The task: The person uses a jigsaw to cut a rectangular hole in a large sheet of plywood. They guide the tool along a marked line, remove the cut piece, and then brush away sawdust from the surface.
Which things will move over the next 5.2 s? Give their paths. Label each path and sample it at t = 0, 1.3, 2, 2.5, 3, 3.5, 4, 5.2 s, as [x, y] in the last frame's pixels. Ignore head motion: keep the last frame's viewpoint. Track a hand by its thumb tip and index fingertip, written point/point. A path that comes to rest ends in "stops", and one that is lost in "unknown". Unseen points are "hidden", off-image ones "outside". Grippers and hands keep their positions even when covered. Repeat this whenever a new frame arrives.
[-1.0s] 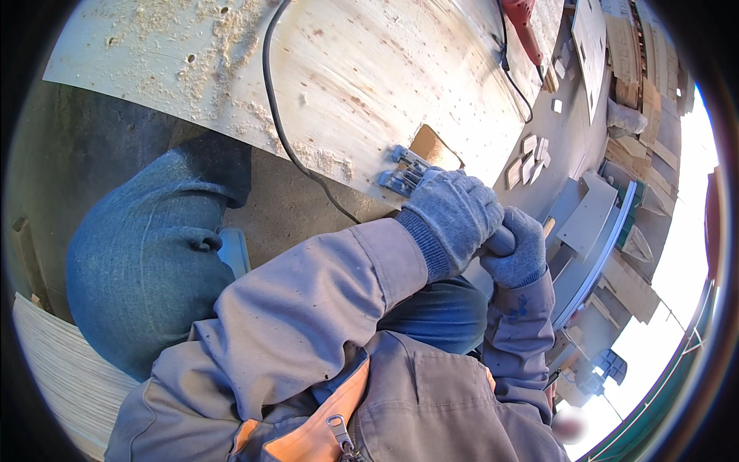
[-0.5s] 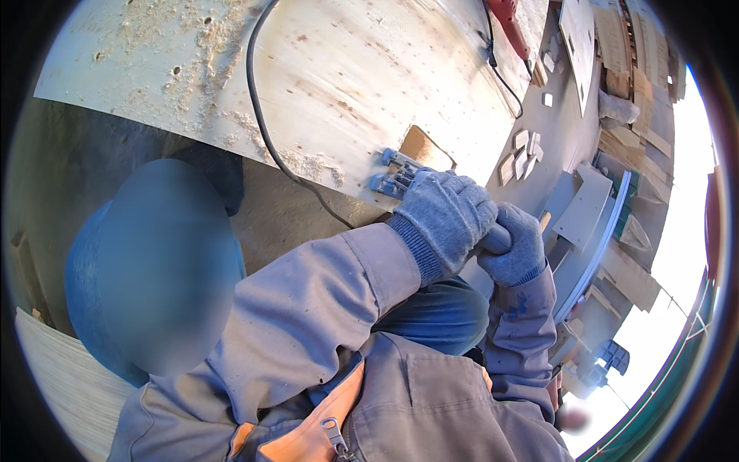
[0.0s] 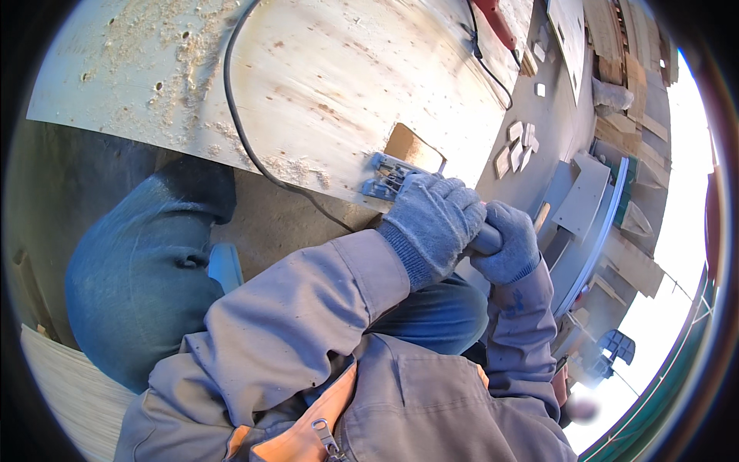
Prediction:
red and gray jigsaw: [434, 208] [432, 201] [429, 204] [430, 200] [429, 204] [450, 213] [447, 223] [429, 51]
left hand: [464, 248]/[479, 210] [462, 240]/[472, 210] [460, 238]/[474, 205] [459, 235]/[466, 206] [450, 234]/[467, 202] [393, 220]/[419, 167] [336, 201]/[339, 163] [372, 190]/[386, 164]
right hand: [464, 247]/[465, 220] [466, 243]/[470, 215] [465, 241]/[466, 211] [463, 236]/[470, 212] [455, 240]/[457, 212] [452, 225]/[460, 201] [460, 230]/[470, 211] [468, 70]/[454, 71]

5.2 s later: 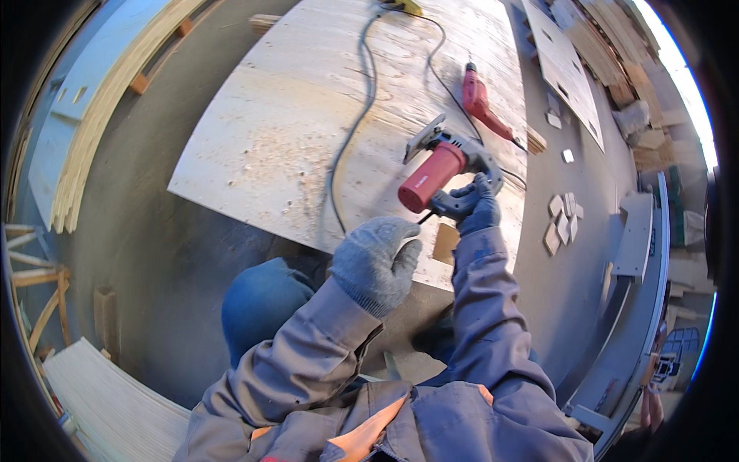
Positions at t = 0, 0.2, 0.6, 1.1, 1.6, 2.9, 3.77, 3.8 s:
red and gray jigsaw: [448, 169] [443, 180] [402, 153] stops
small rectangular plywood piece: hidden hidden hidden hidden hidden [436, 297] [575, 293] [575, 293]
left hand: [413, 243]/[416, 230] [415, 251]/[418, 238] [427, 260]/[427, 246] [404, 250]/[407, 239] [435, 274]/[436, 262] [440, 296]/[443, 285] [320, 212]/[325, 201] [294, 203]/[300, 190]
right hand: [478, 172]/[471, 176] [465, 189]/[456, 192] [418, 161]/[409, 173] [473, 305]/[472, 300] [419, 278]/[434, 256] [450, 319]/[460, 315] [485, 385]/[496, 383] [469, 390]/[480, 388]

